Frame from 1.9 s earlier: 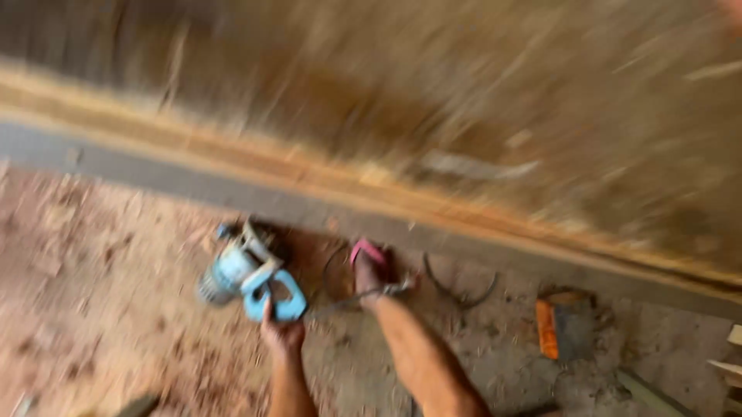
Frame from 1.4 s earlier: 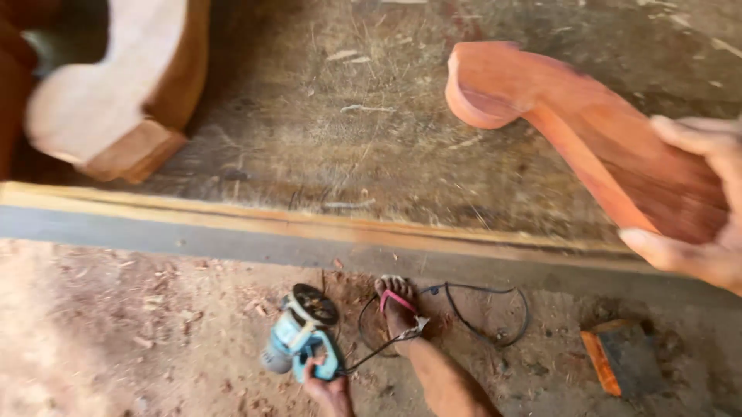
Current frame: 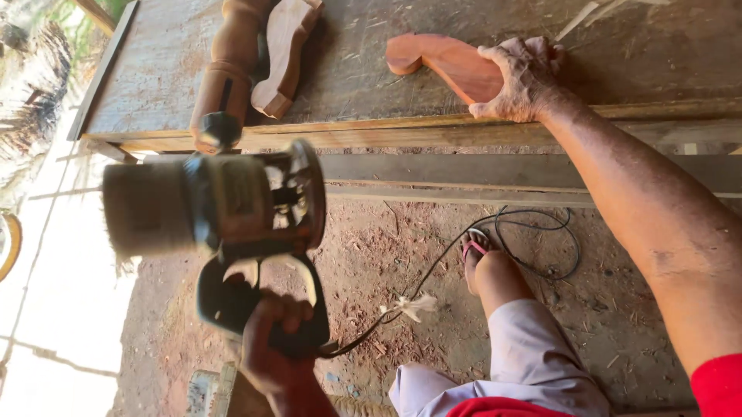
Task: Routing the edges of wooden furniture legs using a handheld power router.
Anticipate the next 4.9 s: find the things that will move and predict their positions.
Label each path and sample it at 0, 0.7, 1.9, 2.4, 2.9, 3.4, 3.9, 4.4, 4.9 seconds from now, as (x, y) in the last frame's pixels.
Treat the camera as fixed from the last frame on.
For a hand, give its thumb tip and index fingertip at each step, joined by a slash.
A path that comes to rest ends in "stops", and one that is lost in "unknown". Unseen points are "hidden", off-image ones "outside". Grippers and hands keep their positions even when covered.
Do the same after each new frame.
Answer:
blue corded power router: (220, 211) (314, 71) (376, 27) (376, 28) (372, 26) (370, 27) stops
curved reddish wooden furniture leg: (464, 67) (451, 89) (451, 94) (464, 87) (458, 87) (454, 91) (453, 91) (456, 80) (455, 80)
left hand: (270, 304)/(245, 278) (342, 152)/(320, 120) (369, 98)/(361, 74) (371, 105)/(363, 77) (369, 101)/(363, 78) (366, 103)/(361, 81) (367, 105)/(361, 82) stops
right hand: (476, 117)/(481, 50) (470, 140)/(470, 69) (476, 154)/(496, 67) (496, 142)/(537, 65) (492, 138)/(530, 76) (492, 142)/(528, 81) (490, 142)/(527, 80) (490, 124)/(528, 63) (490, 122)/(526, 63)

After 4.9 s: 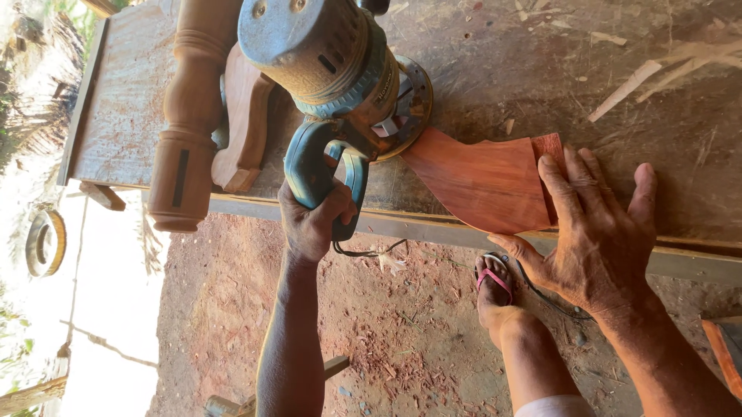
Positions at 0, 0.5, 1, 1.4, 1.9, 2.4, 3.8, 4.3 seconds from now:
blue corded power router: (343, 83) (343, 82) (345, 83) (348, 83) (350, 85) (353, 82) (379, 99) (403, 110)
left hand: (342, 194)/(334, 162) (342, 195)/(334, 163) (342, 199)/(335, 164) (345, 198)/(337, 164) (347, 200)/(340, 166) (349, 200)/(343, 167) (372, 218)/(365, 181) (394, 228)/(391, 194)
right hand: (494, 232)/(550, 151) (495, 231)/(551, 151) (496, 230)/(551, 145) (495, 229)/(550, 148) (491, 230)/(545, 147) (489, 224)/(541, 154) (489, 217)/(535, 159) (490, 216)/(535, 160)

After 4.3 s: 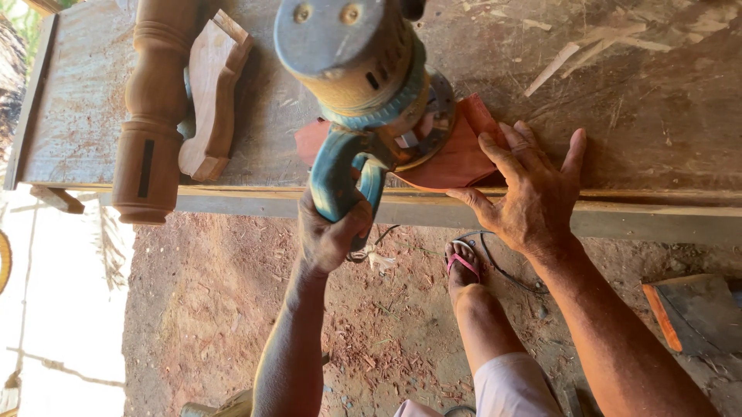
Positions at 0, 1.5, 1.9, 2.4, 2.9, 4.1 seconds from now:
blue corded power router: (365, 95) (382, 90) (382, 88) (385, 85) (387, 84) (397, 82)
left hand: (364, 206)/(359, 175) (382, 204)/(375, 168) (384, 199)/(376, 164) (386, 197)/(379, 162) (386, 197)/(381, 163) (392, 196)/(386, 159)
right hand: (451, 190)/(487, 137) (452, 185)/(484, 148) (452, 186)/(484, 148) (453, 185)/(484, 144) (453, 187)/(483, 144) (445, 187)/(511, 127)

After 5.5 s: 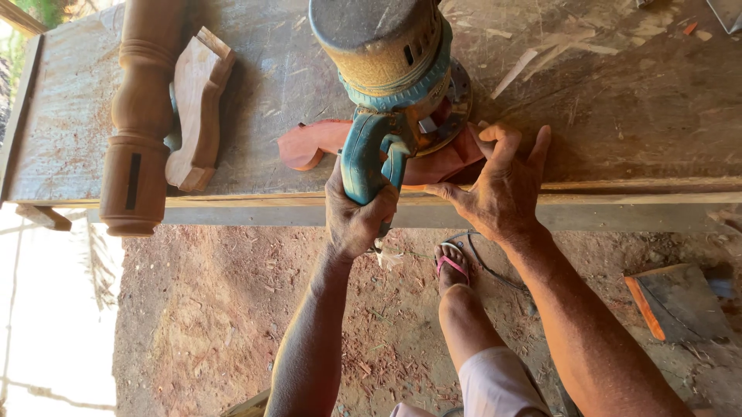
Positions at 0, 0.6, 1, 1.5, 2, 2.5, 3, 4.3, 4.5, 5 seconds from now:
blue corded power router: (392, 83) (396, 81) (399, 80) (412, 81) (412, 82) (398, 84) (390, 86) (382, 80) (381, 80) (375, 82)
left hand: (390, 190)/(383, 155) (394, 187)/(388, 149) (393, 185)/(386, 146) (405, 185)/(396, 150) (405, 185)/(397, 149) (392, 184)/(384, 138) (385, 191)/(381, 140) (382, 189)/(372, 151) (377, 190)/(368, 156) (377, 191)/(364, 160)
right hand: (430, 187)/(490, 130) (431, 190)/(488, 134) (432, 188)/(485, 137) (438, 190)/(493, 143) (437, 186)/(463, 157) (437, 185)/(462, 162) (438, 188)/(462, 163) (442, 189)/(455, 157) stops

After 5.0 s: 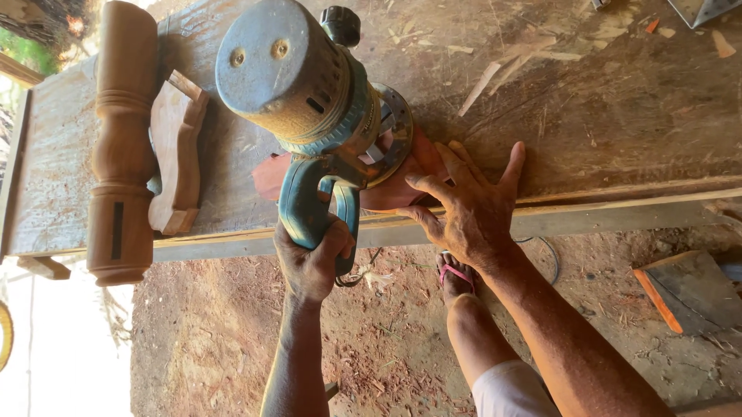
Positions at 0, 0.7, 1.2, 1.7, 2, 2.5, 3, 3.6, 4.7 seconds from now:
blue corded power router: (325, 118) (315, 129) (303, 132) (296, 134) (291, 133) (285, 135) (278, 133) (267, 134) (246, 139)
curved reddish wooden furniture leg: (371, 180) (365, 181) (361, 182) (360, 182) (358, 180) (358, 182) (359, 180) (360, 178) (350, 179)
left hand: (341, 226)/(325, 196) (330, 237)/(318, 205) (319, 238)/(308, 208) (310, 238)/(301, 207) (307, 237)/(295, 207) (301, 235)/(290, 206) (295, 232)/(282, 205) (285, 231)/(273, 203) (267, 235)/(254, 208)

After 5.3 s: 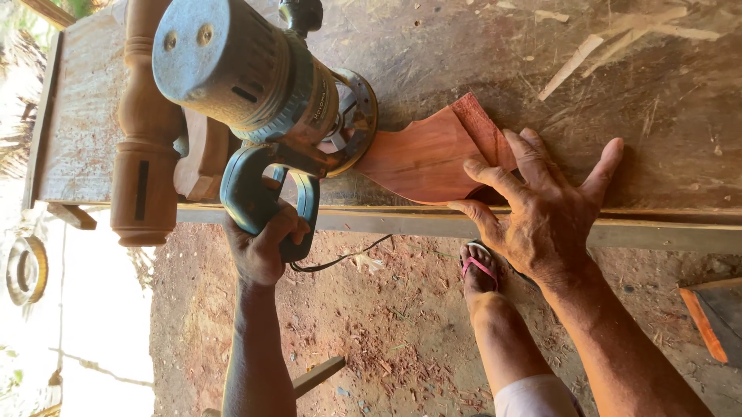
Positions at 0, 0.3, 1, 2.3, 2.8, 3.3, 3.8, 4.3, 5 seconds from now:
blue corded power router: (272, 107) (269, 111) (263, 117) (260, 114) (262, 107) (220, 133) (181, 195) (205, 172) (222, 180)
left hand: (286, 215)/(275, 183) (283, 217)/(271, 187) (279, 219)/(266, 189) (279, 215)/(268, 186) (282, 209)/(269, 175) (271, 234)/(248, 200) (247, 283)/(219, 251) (261, 259)/(239, 227) (271, 269)/(248, 229)
right hand: (458, 202)/(474, 167) (460, 202)/(473, 165) (468, 202)/(482, 164) (473, 202)/(486, 167) (475, 204)/(493, 151) (454, 208)/(480, 161) (426, 199)/(435, 111) (427, 207)/(437, 133) (417, 209)/(395, 125)

